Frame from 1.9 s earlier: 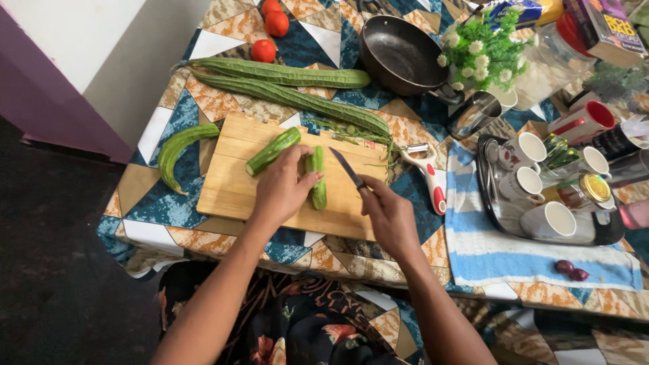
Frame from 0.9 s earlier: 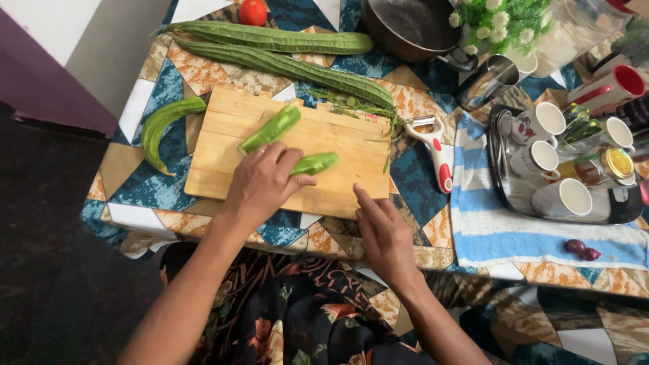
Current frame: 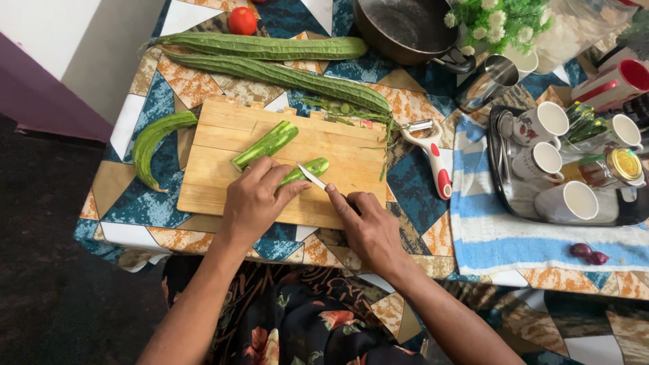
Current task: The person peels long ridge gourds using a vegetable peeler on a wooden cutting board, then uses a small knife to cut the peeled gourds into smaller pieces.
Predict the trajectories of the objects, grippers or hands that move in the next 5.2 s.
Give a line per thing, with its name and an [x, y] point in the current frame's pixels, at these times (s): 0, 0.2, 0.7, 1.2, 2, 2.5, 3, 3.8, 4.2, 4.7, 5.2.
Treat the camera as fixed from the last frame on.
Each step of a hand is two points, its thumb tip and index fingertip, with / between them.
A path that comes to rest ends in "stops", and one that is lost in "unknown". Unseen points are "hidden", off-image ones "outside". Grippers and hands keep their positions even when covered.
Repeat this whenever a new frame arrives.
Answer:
small black-handled knife: [323, 187] [329, 179] [320, 180] [321, 179] [326, 181] [328, 177] [336, 155] [347, 123] [377, 82] [354, 130] [321, 173]
peeled ridge gourd piece, tapered: [301, 172] [301, 173] [300, 173] [300, 173] [298, 174] [296, 175] [298, 177] [293, 175] [285, 165] [302, 181] [311, 175]
left hand: [305, 186]/[290, 171] [305, 185]/[290, 169] [305, 185]/[289, 171] [305, 185]/[290, 169] [302, 182]/[286, 170] [303, 186]/[288, 173] [301, 187]/[286, 174] [299, 183]/[283, 171] [287, 171]/[268, 160] [287, 182]/[292, 161] [253, 157]/[240, 130]
right hand: [349, 217]/[329, 186] [355, 210]/[334, 177] [348, 211]/[328, 181] [349, 213]/[328, 177] [356, 215]/[336, 179] [360, 210]/[334, 176] [390, 175]/[386, 149] [349, 138]/[352, 132] [374, 99]/[384, 100] [361, 148]/[355, 144] [327, 192]/[327, 183]

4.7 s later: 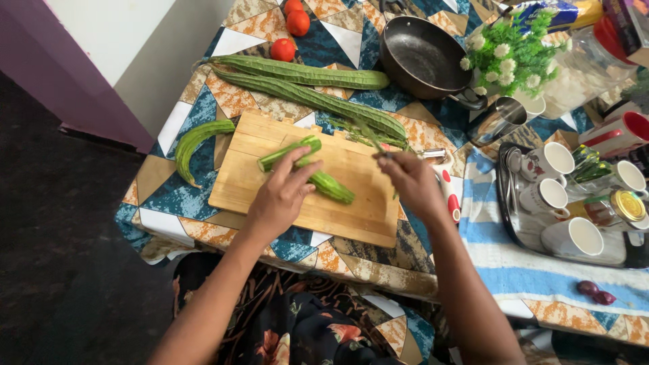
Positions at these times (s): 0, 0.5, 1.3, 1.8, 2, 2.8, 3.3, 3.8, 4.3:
small black-handled knife: [377, 146] [345, 181] [365, 173] [367, 168] [362, 162] [343, 182] [353, 219] [392, 198] [361, 166]
peeled ridge gourd piece, tapered: [328, 186] [337, 181] [337, 181] [338, 173] [338, 170] [336, 166] [336, 168] [336, 165] [323, 173]
left hand: [315, 185]/[322, 166] [286, 162]/[278, 137] [299, 163]/[280, 139] [346, 170]/[328, 142] [346, 168]/[327, 141] [337, 164]/[321, 142] [336, 165]/[320, 142] [339, 177]/[321, 142] [323, 168]/[309, 146]
right hand: [382, 162]/[377, 159] [349, 198]/[349, 191] [367, 190]/[369, 167] [374, 183]/[373, 162] [369, 172]/[363, 156] [352, 193]/[347, 181] [368, 245]/[364, 221] [402, 219]/[398, 199] [367, 177]/[365, 159]

